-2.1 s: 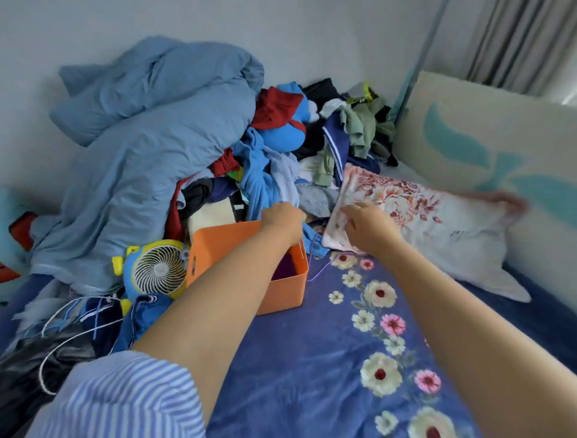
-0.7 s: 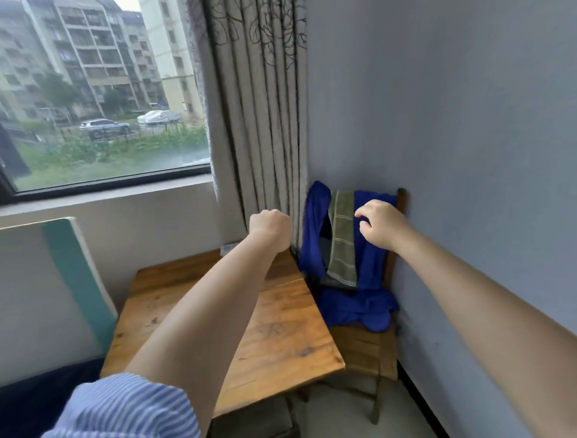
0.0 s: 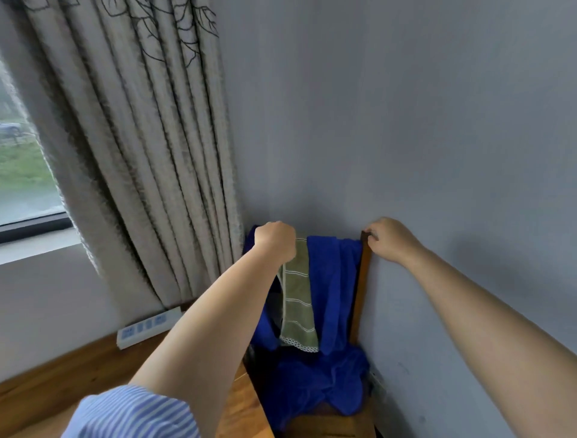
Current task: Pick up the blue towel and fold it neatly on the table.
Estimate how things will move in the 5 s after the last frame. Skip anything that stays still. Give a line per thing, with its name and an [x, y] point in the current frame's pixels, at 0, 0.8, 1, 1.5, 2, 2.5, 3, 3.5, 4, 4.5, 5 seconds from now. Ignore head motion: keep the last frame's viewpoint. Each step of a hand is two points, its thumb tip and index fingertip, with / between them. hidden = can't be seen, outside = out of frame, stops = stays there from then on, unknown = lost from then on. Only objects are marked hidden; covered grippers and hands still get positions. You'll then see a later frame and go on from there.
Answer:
blue towel: [333, 287] [326, 295] [326, 295] [326, 290] [317, 261] [218, 333] outside outside outside outside outside
left hand: [280, 241]/[282, 242] [313, 241]/[306, 244] [310, 239]/[308, 245] [312, 227]/[309, 234] [283, 202]/[287, 210] [72, 308]/[70, 311] outside outside outside outside outside
right hand: [375, 238]/[370, 246] [362, 264]/[363, 253] [361, 255]/[364, 256] [371, 266]/[367, 255] [358, 196]/[357, 203] [250, 243]/[248, 244] [44, 365]/[44, 369] outside outside outside outside

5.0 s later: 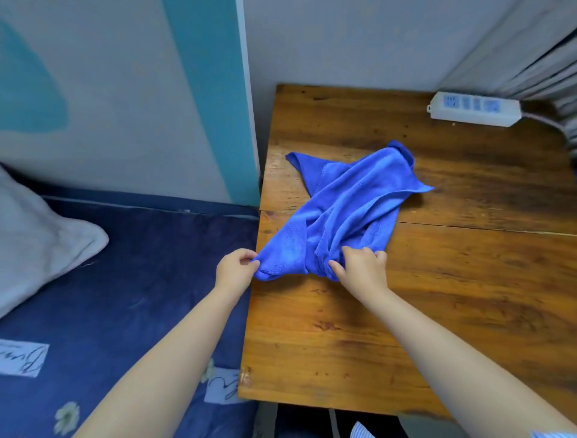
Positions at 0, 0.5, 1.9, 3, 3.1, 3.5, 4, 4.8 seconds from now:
blue towel: [343, 212] [345, 214] [442, 82] [426, 257] [428, 253] [434, 231] [507, 16] [384, 247]
left hand: [254, 263]/[260, 259] [250, 264]/[258, 259] outside [324, 286]/[319, 276] [307, 267]/[312, 262] [318, 168]/[326, 180] [342, 29]/[349, 9] [292, 308]/[294, 301]
right hand: [333, 255]/[347, 256] [342, 263]/[344, 277] outside [483, 272]/[521, 275] [492, 266]/[526, 271] [519, 229]/[537, 234] outside [454, 334]/[447, 332]

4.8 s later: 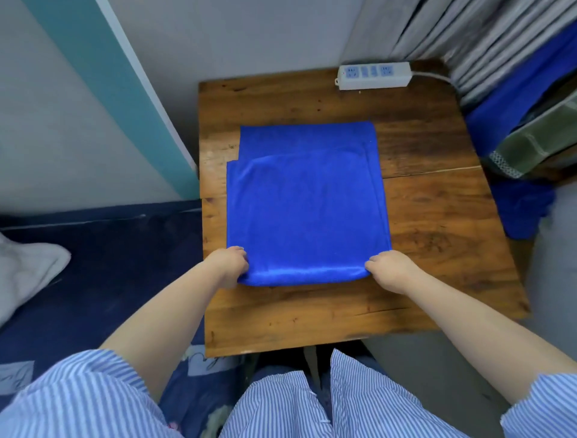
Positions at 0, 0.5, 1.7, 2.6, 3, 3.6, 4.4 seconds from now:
blue towel: [307, 208] [308, 219] [315, 200] [319, 198] [320, 196] [320, 199] [320, 194]
left hand: [236, 274]/[241, 269] [247, 297]/[234, 290] [259, 154]/[260, 157] [261, 138]/[256, 140] [271, 142]/[263, 140] [258, 126]/[253, 134] [204, 108]/[220, 99]
right hand: [374, 266]/[372, 267] [389, 285]/[395, 297] [361, 156]/[358, 158] [375, 137]/[372, 141] [377, 133]/[379, 134] [385, 129]/[380, 133] [441, 117]/[432, 130]

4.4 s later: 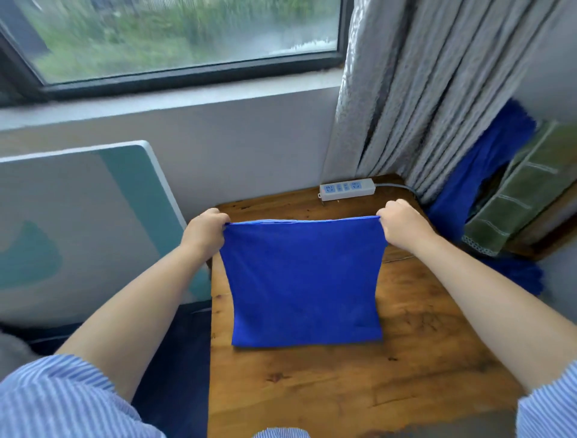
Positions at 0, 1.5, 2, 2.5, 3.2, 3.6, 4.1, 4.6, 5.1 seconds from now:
blue towel: [305, 282] [292, 201] [305, 302] [306, 320] [308, 314] [308, 315] [313, 316] [311, 312] [311, 329]
left hand: [216, 227]/[228, 220] [187, 186]/[191, 181] [234, 354]/[237, 348] [257, 409]/[241, 409] [297, 377]/[281, 344] [262, 352]/[252, 353] [282, 263]/[277, 250] [251, 261]/[248, 255] [241, 301]/[240, 298]
right hand: [384, 217]/[381, 226] [393, 161]/[386, 158] [411, 357]/[404, 351] [400, 392]/[394, 391] [320, 370]/[322, 352] [349, 325]/[358, 304] [304, 261]/[301, 246] [342, 249]/[339, 245] [357, 282]/[356, 282]

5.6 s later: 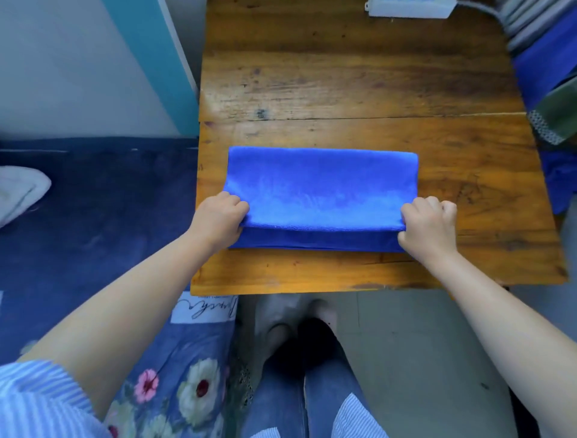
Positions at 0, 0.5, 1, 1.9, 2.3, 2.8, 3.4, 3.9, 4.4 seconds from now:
blue towel: [322, 197] [322, 204] [321, 203] [327, 200] [332, 200] [358, 209] [391, 185] [354, 202] [346, 209]
left hand: [216, 247]/[227, 232] [219, 265]/[231, 251] [284, 187]/[279, 181] [271, 167]/[254, 141] [353, 168]/[347, 155] [403, 158]/[418, 158] [410, 102]/[417, 100] [311, 158]/[306, 163] [279, 195]/[275, 194]
right hand: [418, 236]/[413, 232] [411, 250]/[406, 251] [331, 201]/[328, 195] [406, 179]/[423, 163] [395, 234]/[417, 219] [406, 238]/[413, 232] [503, 174]/[492, 165] [379, 257]/[370, 245] [352, 264]/[341, 264]

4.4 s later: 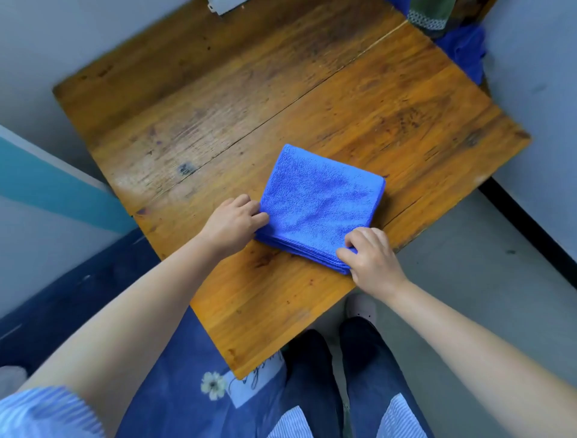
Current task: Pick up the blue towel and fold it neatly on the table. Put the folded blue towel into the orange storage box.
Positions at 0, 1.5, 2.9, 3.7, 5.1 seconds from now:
blue towel: [320, 206] [316, 211] [313, 209] outside hidden
left hand: [253, 233]/[248, 234] [289, 232]/[261, 216] [362, 265]/[341, 243] outside unknown
right hand: [358, 250]/[348, 256] [309, 166]/[294, 146] [379, 190]/[366, 197] outside unknown

